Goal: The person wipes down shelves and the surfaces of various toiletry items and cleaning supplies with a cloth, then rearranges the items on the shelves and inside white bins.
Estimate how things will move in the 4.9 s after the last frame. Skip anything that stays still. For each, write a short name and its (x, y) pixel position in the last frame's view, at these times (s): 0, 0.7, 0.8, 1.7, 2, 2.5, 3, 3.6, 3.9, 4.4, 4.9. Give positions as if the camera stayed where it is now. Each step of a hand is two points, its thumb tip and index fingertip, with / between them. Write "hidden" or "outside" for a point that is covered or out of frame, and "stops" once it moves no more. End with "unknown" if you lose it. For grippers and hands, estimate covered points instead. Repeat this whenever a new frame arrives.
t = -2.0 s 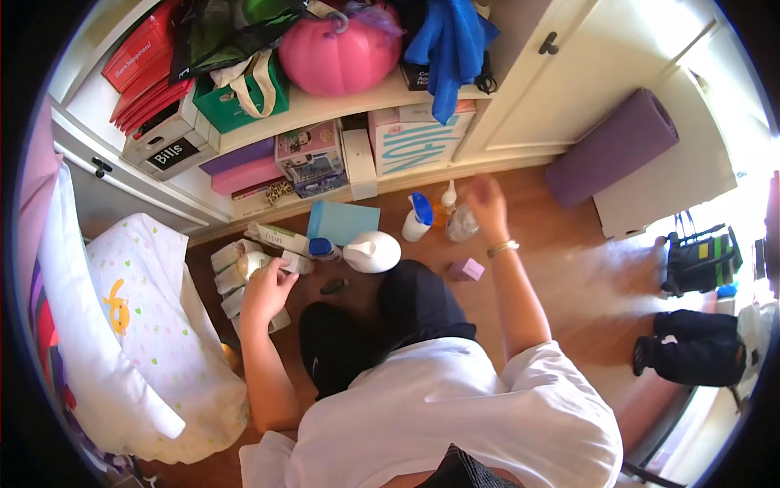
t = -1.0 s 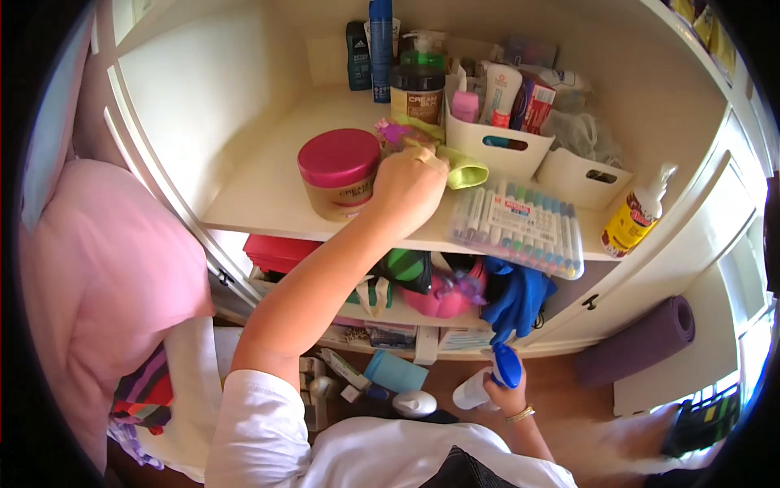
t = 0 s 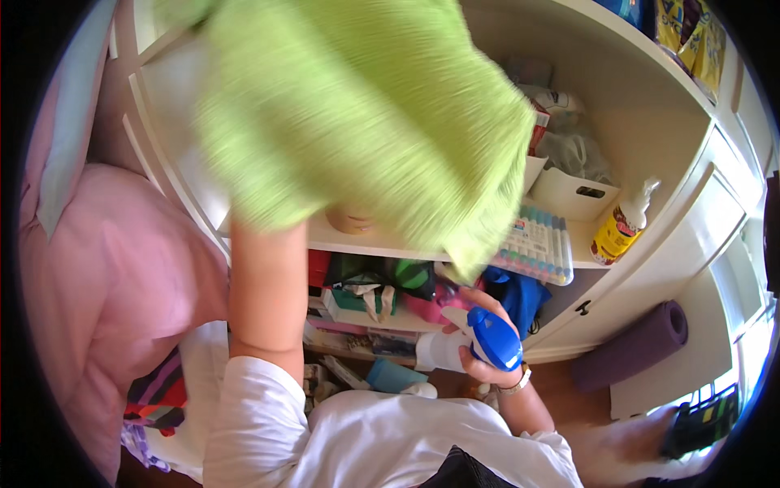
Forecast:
white spray bottle with blue trigger head: (457, 349) hidden hidden (359, 113) (354, 101) (346, 111) (349, 171) (368, 237) (365, 285) (350, 308) (577, 332)
light green cleaning cloth: (366, 122) (346, 338) (341, 330) (290, 196) (300, 196) (290, 191) (273, 190) (278, 202) (275, 205) (276, 195) (286, 207)
left hand: (308, 50)/(339, 40) (285, 315)/(316, 298) (278, 296)/(309, 277) (257, 154)/(270, 152) (265, 161)/(278, 166) (264, 157)/(268, 151) (253, 166)/(248, 163) (259, 168)/(276, 165) (245, 180)/(267, 170) (261, 181)/(277, 164) (266, 176)/(279, 159)
right hand: (463, 351)/(458, 325) (371, 325)/(355, 298) (386, 320)/(374, 292) (309, 77)/(325, 72) (315, 64)/(327, 65) (298, 70)/(309, 73) (288, 119)/(304, 106) (312, 179)/(338, 176) (322, 239)/(343, 229) (315, 258)/(324, 223) (599, 315)/(617, 299)

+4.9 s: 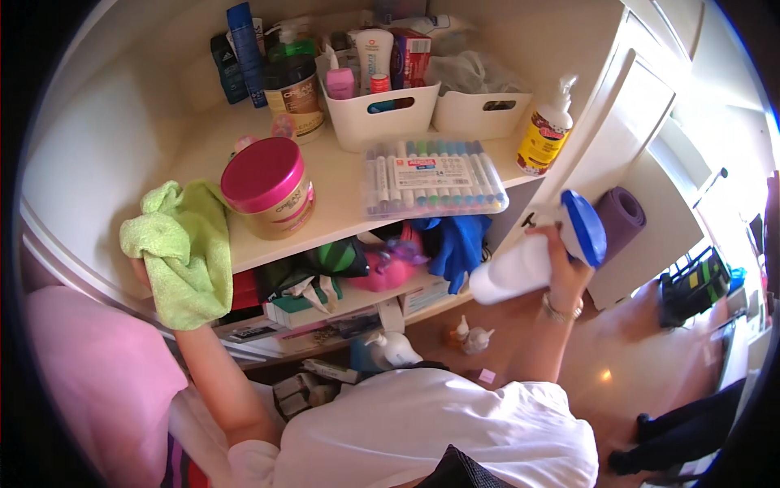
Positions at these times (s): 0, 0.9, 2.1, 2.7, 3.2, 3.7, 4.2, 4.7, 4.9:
white spray bottle with blue trigger head: (531, 260) (540, 223) (481, 308) (465, 325) (417, 371) hidden hidden hidden hidden
light green cleaning cloth: (183, 250) (185, 248) (204, 259) (190, 268) (190, 263) (167, 195) (197, 168) (240, 115) (212, 147)
gold cream jar with pink lid: (269, 187) (269, 187) (269, 187) (269, 187) (305, 165) (314, 161) stops
left hand: (151, 230)/(157, 204) (171, 217)/(171, 189) (192, 243)/(196, 207) (150, 241)/(152, 234) (135, 234)/(149, 219) (147, 241)/(116, 233) (177, 280)/(172, 269) (182, 280)/(180, 263) (169, 287)/(169, 274)
right hand: (548, 231)/(561, 208) (557, 202)/(572, 191) (475, 304)/(484, 301) (330, 290)/(333, 232) (283, 207)/(262, 156) (145, 152)/(154, 139) (185, 170)/(195, 150) (232, 115)/(240, 111) (209, 144)/(223, 137)

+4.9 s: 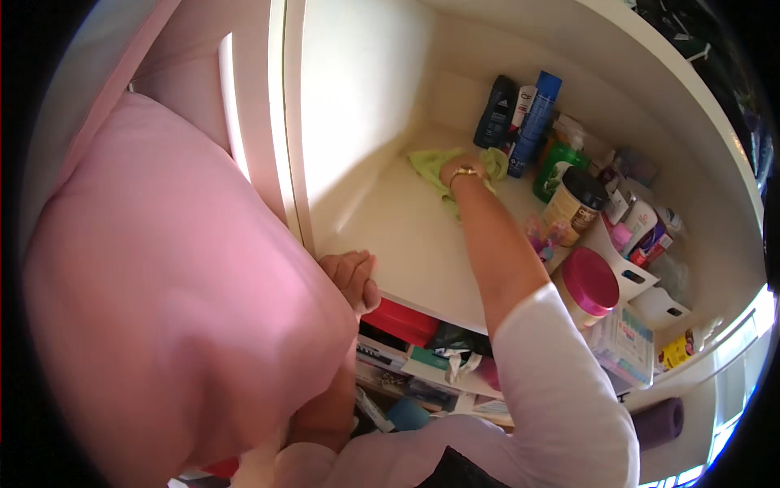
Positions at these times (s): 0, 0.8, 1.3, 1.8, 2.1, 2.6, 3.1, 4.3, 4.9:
light green cleaning cloth: (448, 170) (439, 148) (427, 139) (413, 188) (425, 156) (443, 133) (437, 136) (404, 212) (445, 223)
left hand: (370, 274)/(372, 259) (441, 245)/(426, 210) (433, 238)/(425, 213) (411, 222)/(405, 213) (416, 245)/(408, 209) (420, 247)/(411, 200) (413, 248)/(407, 203) (403, 200)/(386, 146) (340, 175)/(383, 154)
right hand: (451, 166)/(462, 170) (432, 147)/(438, 151) (421, 141)/(427, 139) (410, 195)/(408, 184) (432, 147)/(429, 152) (439, 123)/(444, 118) (447, 132)/(453, 128) (388, 214)/(394, 209) (458, 169)/(454, 152)

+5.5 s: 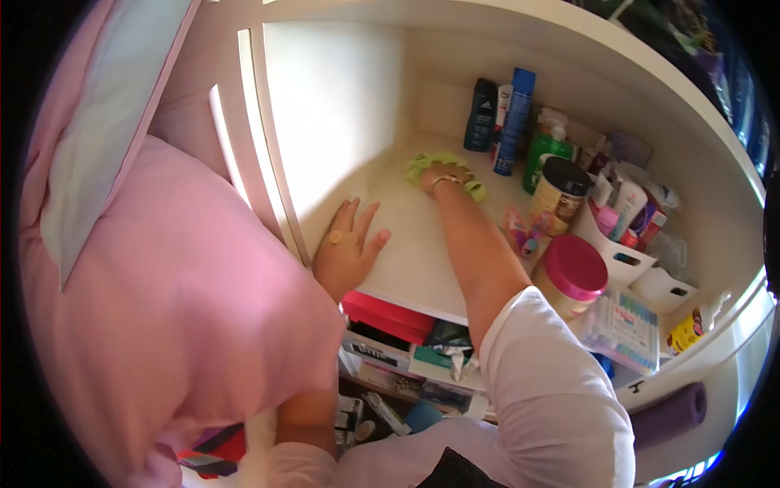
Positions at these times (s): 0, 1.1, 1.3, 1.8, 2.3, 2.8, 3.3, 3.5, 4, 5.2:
light green cleaning cloth: (441, 171) (463, 124) (473, 153) (445, 199) (450, 157) (435, 154) (453, 164) (452, 156) (440, 170) (432, 152)
left hand: (383, 231)/(374, 203) (367, 219)/(362, 199) (377, 217)/(372, 201) (383, 230)/(378, 212) (381, 232)/(373, 211) (361, 226)/(359, 213) (375, 229)/(371, 217) (370, 228)/(366, 215) (371, 226)/(369, 216) (353, 232)/(353, 212)
right hand: (425, 169)/(440, 164) (425, 97)/(441, 102) (451, 103)/(474, 106) (425, 190)/(441, 179) (433, 154)/(438, 153) (424, 154)/(444, 147) (446, 161)/(466, 157) (446, 152)/(464, 149) (428, 169)/(443, 171) (430, 151)/(437, 145)

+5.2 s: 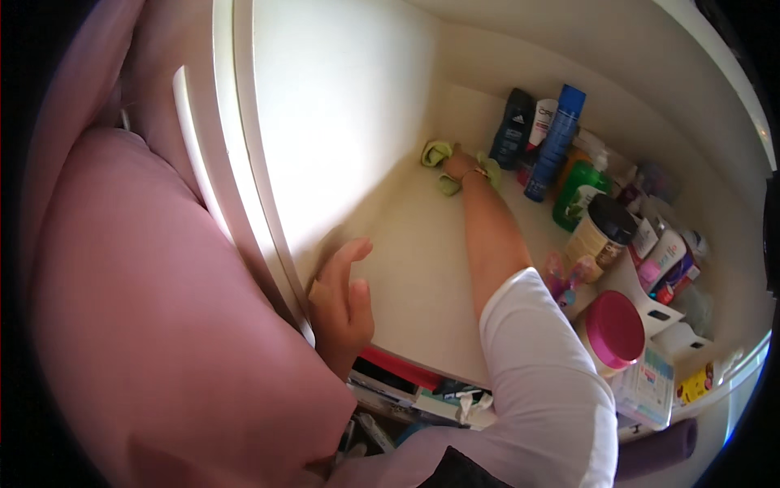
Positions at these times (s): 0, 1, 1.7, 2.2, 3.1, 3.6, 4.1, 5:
light green cleaning cloth: (450, 163) (368, 57) (436, 99) (261, 64) (393, 242) (433, 166) (432, 160) (435, 297)
left hand: (363, 274)/(363, 245) (335, 265)/(338, 233) (346, 286)/(344, 242) (347, 269)/(343, 229) (338, 268)/(341, 234) (338, 307)/(335, 249) (327, 304)/(325, 262) (331, 299)/(350, 251)
right hand: (449, 162)/(455, 155) (348, 44)/(363, 47) (432, 83)/(433, 89) (240, 111)/(226, 74) (382, 217)/(389, 201) (427, 165)/(437, 166) (427, 159)/(436, 162) (437, 331)/(433, 287)

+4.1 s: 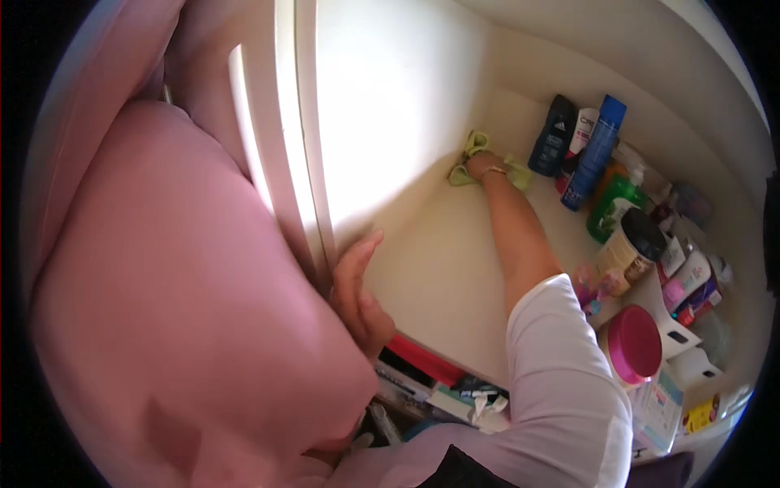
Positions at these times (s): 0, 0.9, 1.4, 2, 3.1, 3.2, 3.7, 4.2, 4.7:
light green cleaning cloth: (478, 162) (470, 292) (489, 200) (504, 160) (501, 154) (492, 155) (483, 164) (518, 193) (486, 225)
left hand: (368, 285)/(370, 246) (374, 280)/(396, 237) (415, 258)/(415, 231) (405, 271)/(417, 244) (427, 287)/(422, 252) (418, 290)/(412, 255) (402, 271)/(405, 250) (404, 262)/(408, 234) (394, 275)/(398, 225)
right hand: (473, 161)/(481, 164) (468, 325)/(470, 282) (490, 195)/(498, 185) (494, 153)/(510, 141) (500, 147)/(507, 144) (487, 147)/(494, 141) (469, 160)/(480, 147) (491, 190)/(499, 181) (474, 241)/(474, 219)

